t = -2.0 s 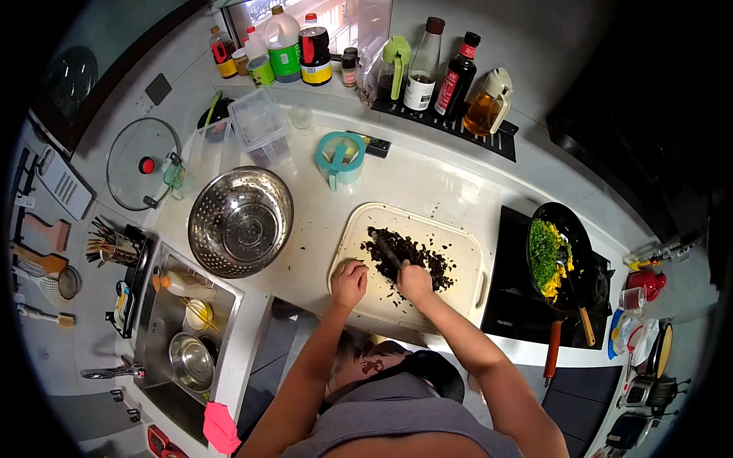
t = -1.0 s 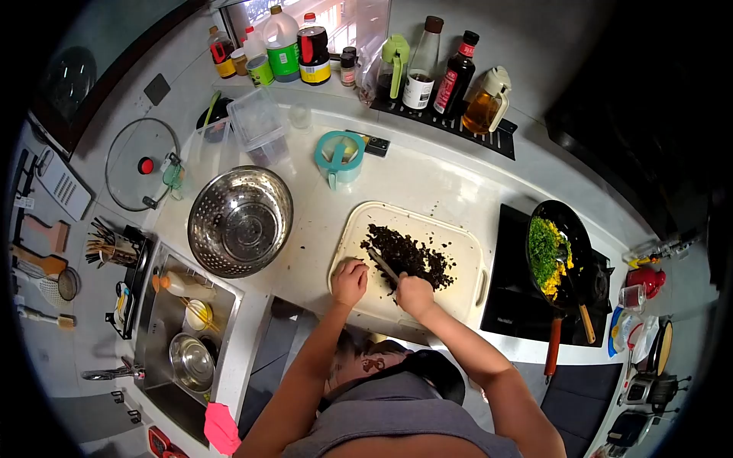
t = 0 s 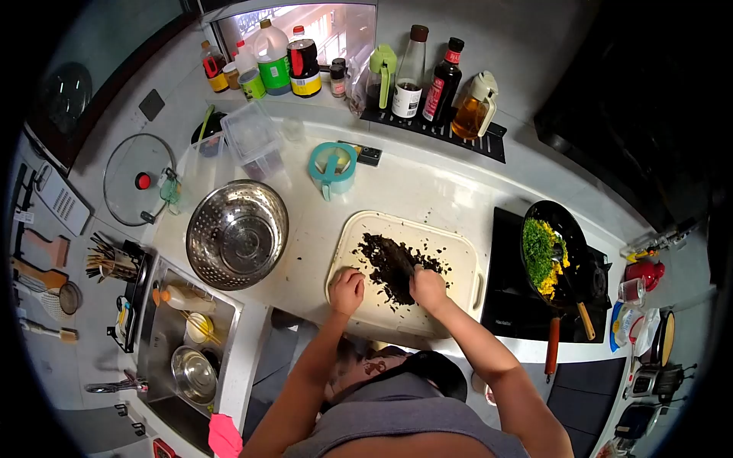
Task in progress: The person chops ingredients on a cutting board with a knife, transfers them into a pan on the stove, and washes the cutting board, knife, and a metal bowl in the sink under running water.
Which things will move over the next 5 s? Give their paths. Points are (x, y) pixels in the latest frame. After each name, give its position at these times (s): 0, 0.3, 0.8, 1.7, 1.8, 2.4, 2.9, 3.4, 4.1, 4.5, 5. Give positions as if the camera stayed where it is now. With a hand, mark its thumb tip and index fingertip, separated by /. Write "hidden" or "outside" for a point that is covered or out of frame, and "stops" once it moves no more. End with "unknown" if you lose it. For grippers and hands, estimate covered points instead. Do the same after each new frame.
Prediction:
kitchen knife: (402, 259) (401, 264) (399, 266) (402, 268) (410, 270) (403, 253) (388, 246) (400, 273) (400, 265) (413, 274) (449, 274)
right hand: (413, 277)/(418, 276) (411, 280)/(416, 280) (408, 280)/(413, 279) (410, 285)/(417, 284) (413, 280)/(419, 279) (415, 270)/(419, 267) (402, 249)/(405, 248) (411, 288)/(417, 285) (412, 284)/(417, 284) (420, 289)/(426, 289) (452, 292)/(457, 292)

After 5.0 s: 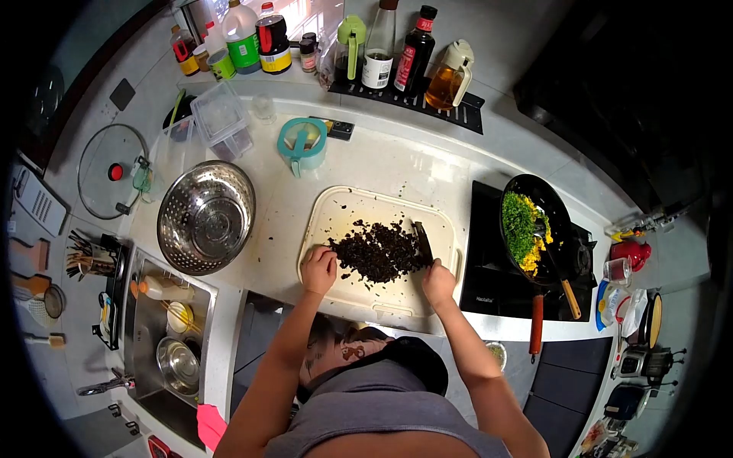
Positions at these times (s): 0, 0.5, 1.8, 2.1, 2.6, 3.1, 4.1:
kitchen knife: (425, 248) (383, 241) (375, 246) (377, 251) (381, 247) (345, 262) (377, 239)
pile of chopped black fungus: (379, 251) (362, 246) (362, 249) (362, 249) (362, 249) (367, 245) (364, 240)
right hand: (428, 267)/(434, 268) (385, 260)/(392, 259) (388, 266)/(392, 264) (387, 265)/(392, 264) (390, 263)/(394, 263) (360, 278)/(365, 274) (388, 258)/(394, 257)

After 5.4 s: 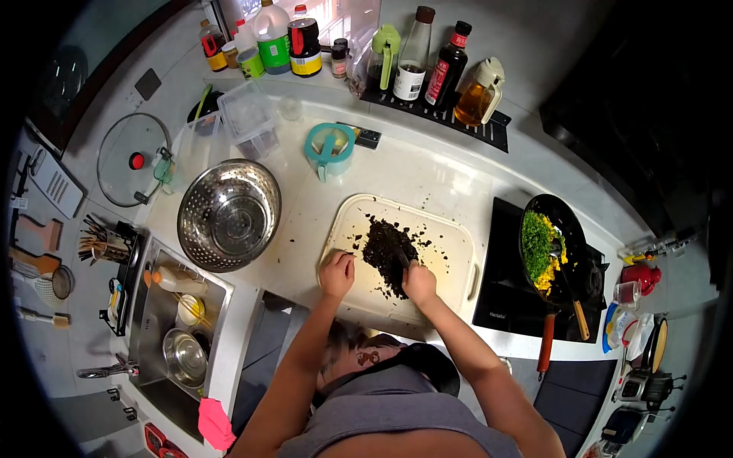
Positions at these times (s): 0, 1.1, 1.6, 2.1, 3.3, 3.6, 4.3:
kitchen knife: (399, 253) (380, 254) (377, 255) (373, 257) (380, 263) (397, 257) (400, 257)
right hand: (406, 272)/(412, 272) (390, 274)/(396, 275) (386, 274)/(392, 273) (385, 278)/(391, 277) (389, 282)/(397, 278) (405, 274)/(412, 273) (407, 275)/(413, 276)

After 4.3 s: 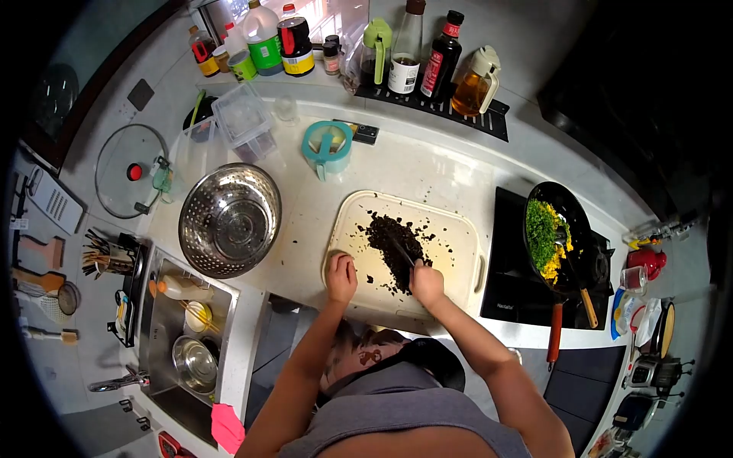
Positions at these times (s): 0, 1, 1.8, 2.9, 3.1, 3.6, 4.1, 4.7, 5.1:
kitchen knife: (404, 253) (397, 245) (411, 255) (418, 241) (406, 244) (390, 238) (386, 244) (426, 219) (400, 232)
left hand: (351, 261)/(350, 259) (353, 262)/(352, 260) (343, 258)/(344, 257) (345, 260)/(346, 258) (345, 260)/(345, 257) (346, 259)/(345, 257) (347, 261)/(346, 259) (360, 248)/(361, 233) (355, 231)/(358, 215)
right hand: (412, 271)/(418, 272) (404, 264)/(410, 264) (424, 272)/(429, 270) (424, 257)/(429, 249) (415, 268)/(419, 257) (401, 262)/(406, 251) (397, 266)/(402, 256) (436, 239)/(440, 231) (419, 243)/(414, 235)

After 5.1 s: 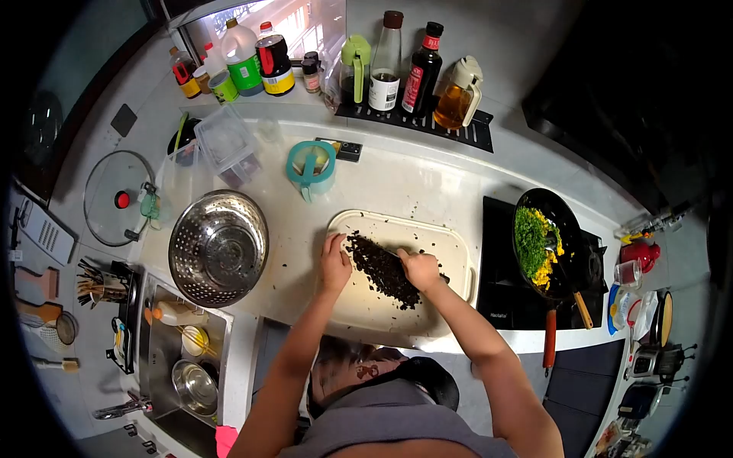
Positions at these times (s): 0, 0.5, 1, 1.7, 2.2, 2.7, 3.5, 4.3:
kitchen knife: (388, 251) (388, 259) (383, 266) (398, 257) (389, 265) (380, 254) (393, 269) (399, 269)
left hand: (342, 253)/(344, 237) (383, 260)/(377, 254) (377, 266)/(370, 262) (385, 257)/(380, 252) (376, 262)/(370, 257) (331, 261)/(331, 258) (336, 266)/(337, 267) (336, 267)/(335, 266)
right hand: (408, 261)/(402, 253) (401, 268)/(405, 265) (397, 272)/(402, 271) (408, 271)/(417, 267) (400, 275)/(408, 271) (390, 276)/(401, 270) (401, 291)/(411, 286) (406, 287)/(415, 282)

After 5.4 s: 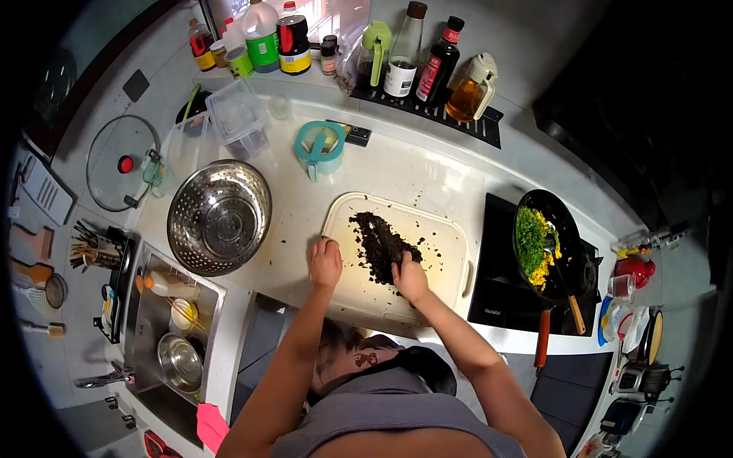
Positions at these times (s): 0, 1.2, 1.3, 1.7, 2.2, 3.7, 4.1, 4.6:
kitchen knife: (389, 251) (379, 255) (377, 262) (374, 261) (376, 262) (389, 256) (400, 255) (407, 253)
right hand: (394, 265)/(404, 261) (387, 279)/(396, 271) (383, 279)/(392, 272) (384, 285)/(394, 277) (385, 285)/(395, 279) (398, 282)/(408, 275) (408, 279)/(419, 270) (412, 275)/(423, 269)

